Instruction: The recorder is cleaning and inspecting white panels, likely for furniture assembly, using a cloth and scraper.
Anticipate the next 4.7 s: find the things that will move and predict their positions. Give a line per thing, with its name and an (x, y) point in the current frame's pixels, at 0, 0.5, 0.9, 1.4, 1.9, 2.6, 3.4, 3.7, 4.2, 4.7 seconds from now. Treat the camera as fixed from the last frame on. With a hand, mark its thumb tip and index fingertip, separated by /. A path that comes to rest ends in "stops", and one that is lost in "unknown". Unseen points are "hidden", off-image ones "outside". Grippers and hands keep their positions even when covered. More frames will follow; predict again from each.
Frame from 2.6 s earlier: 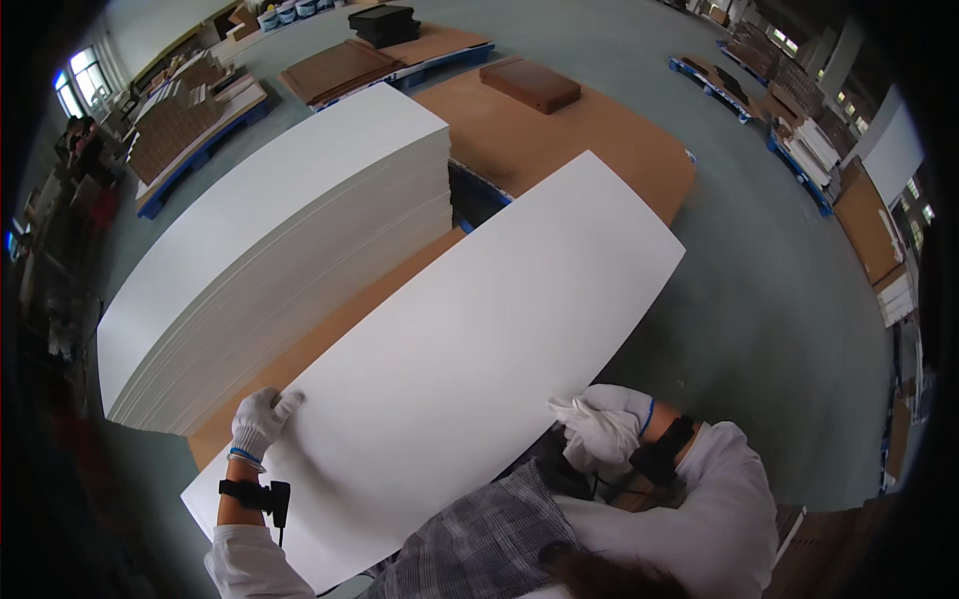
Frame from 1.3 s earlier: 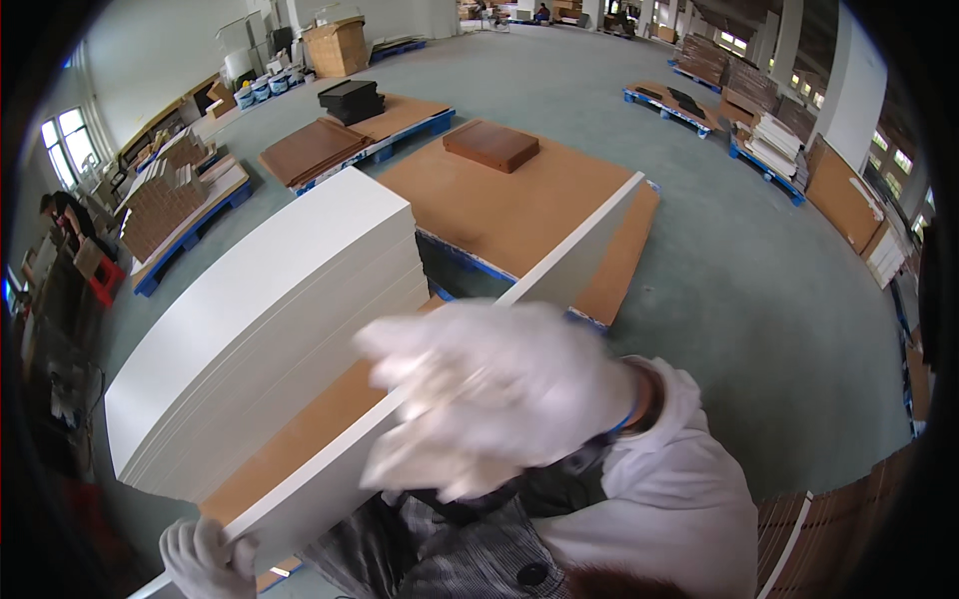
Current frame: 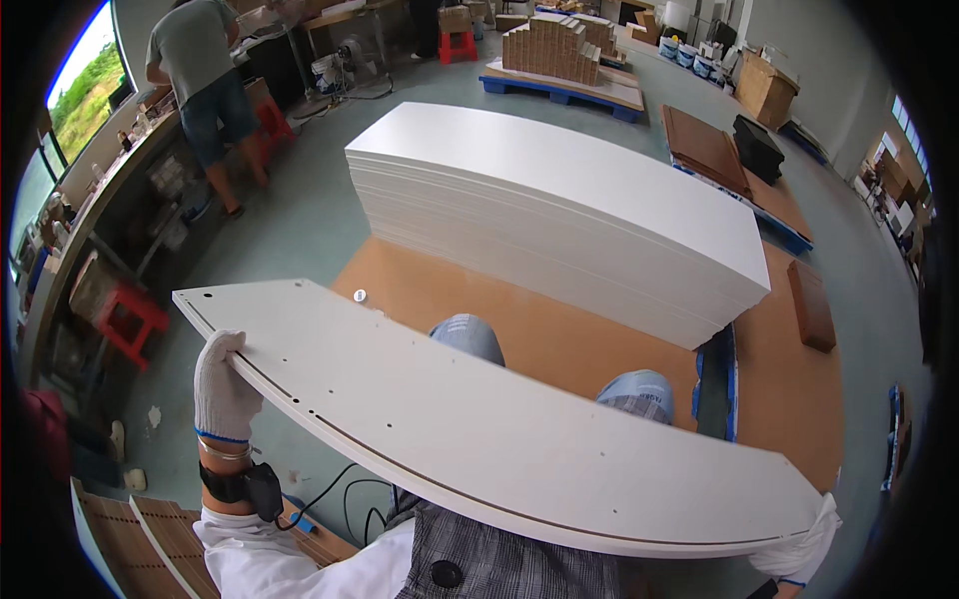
long white panel with drilled holes: (487, 442) (503, 390) (488, 387) (457, 374) (469, 383) (468, 383) (473, 385) (481, 390) (475, 381) (467, 381)
crumpled white cloth: (802, 542) (771, 493) (741, 506) (726, 419) (552, 400) (553, 393) (550, 391) (549, 391) stops
left hand: (238, 332)/(245, 325) (304, 367)/(303, 365) (327, 396)/(330, 393) (285, 346)/(272, 344) (349, 288)/(342, 291) (443, 367)/(433, 326) (449, 371)/(442, 333) (452, 369)/(448, 334) (411, 365)/(398, 330) (246, 383)/(213, 372)
right hand: (825, 510)/(816, 503) (780, 492)/(779, 493) (744, 490)/(747, 493) (755, 370)/(731, 370) (555, 376)/(558, 347) (553, 368)/(560, 343) (561, 362)/(567, 340) unknown

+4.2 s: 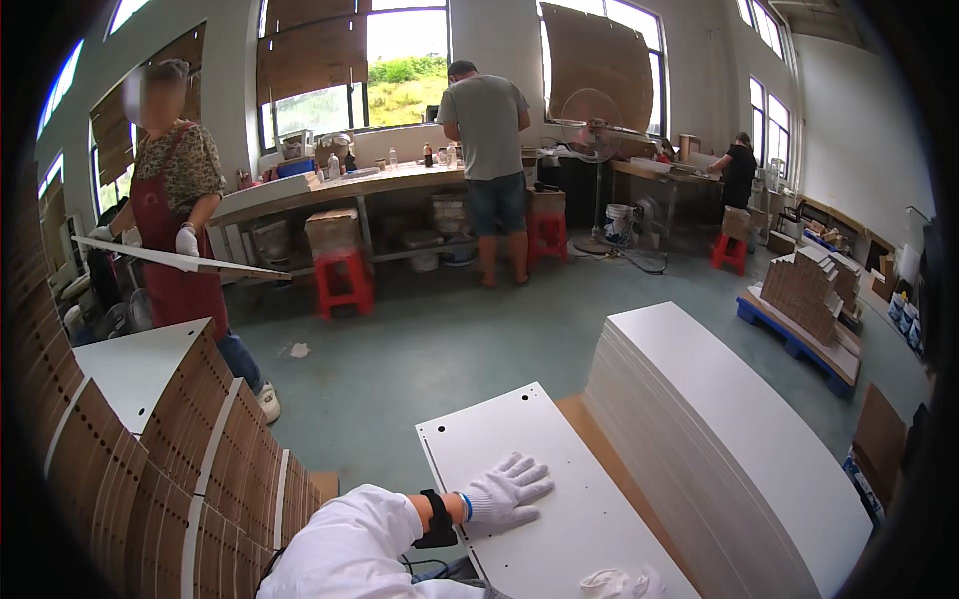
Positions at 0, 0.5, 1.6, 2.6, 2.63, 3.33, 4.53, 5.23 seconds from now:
long white panel with drilled holes: (566, 557) (560, 553) (545, 559) (548, 540) (547, 540) (549, 541) (540, 532) (532, 527)
crumpled white cloth: outside outside (601, 589) (645, 550) (645, 550) (644, 551) (637, 539) (631, 526)
left hand: (536, 513)/(549, 483) (410, 420)/(393, 390) (505, 552)/(530, 522) (435, 449)/(428, 426) (435, 449)/(429, 426) (424, 452)/(428, 434) (420, 448)/(423, 431) (411, 453)/(413, 437)

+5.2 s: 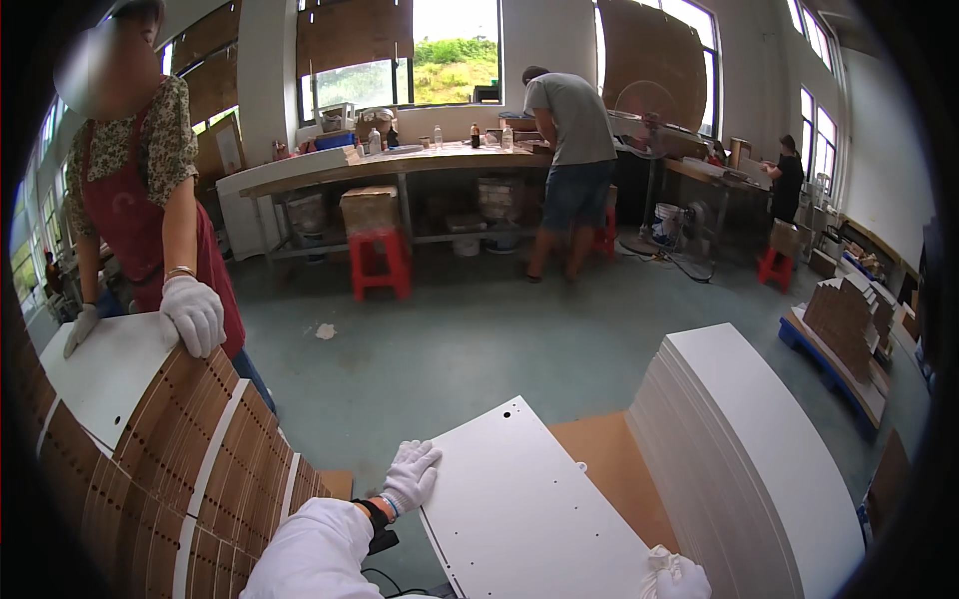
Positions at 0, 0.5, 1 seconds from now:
crumpled white cloth: (659, 572) (644, 571) (637, 556)
right hand: (660, 563)/(661, 565) (648, 566)/(656, 561) (639, 549)/(648, 542)

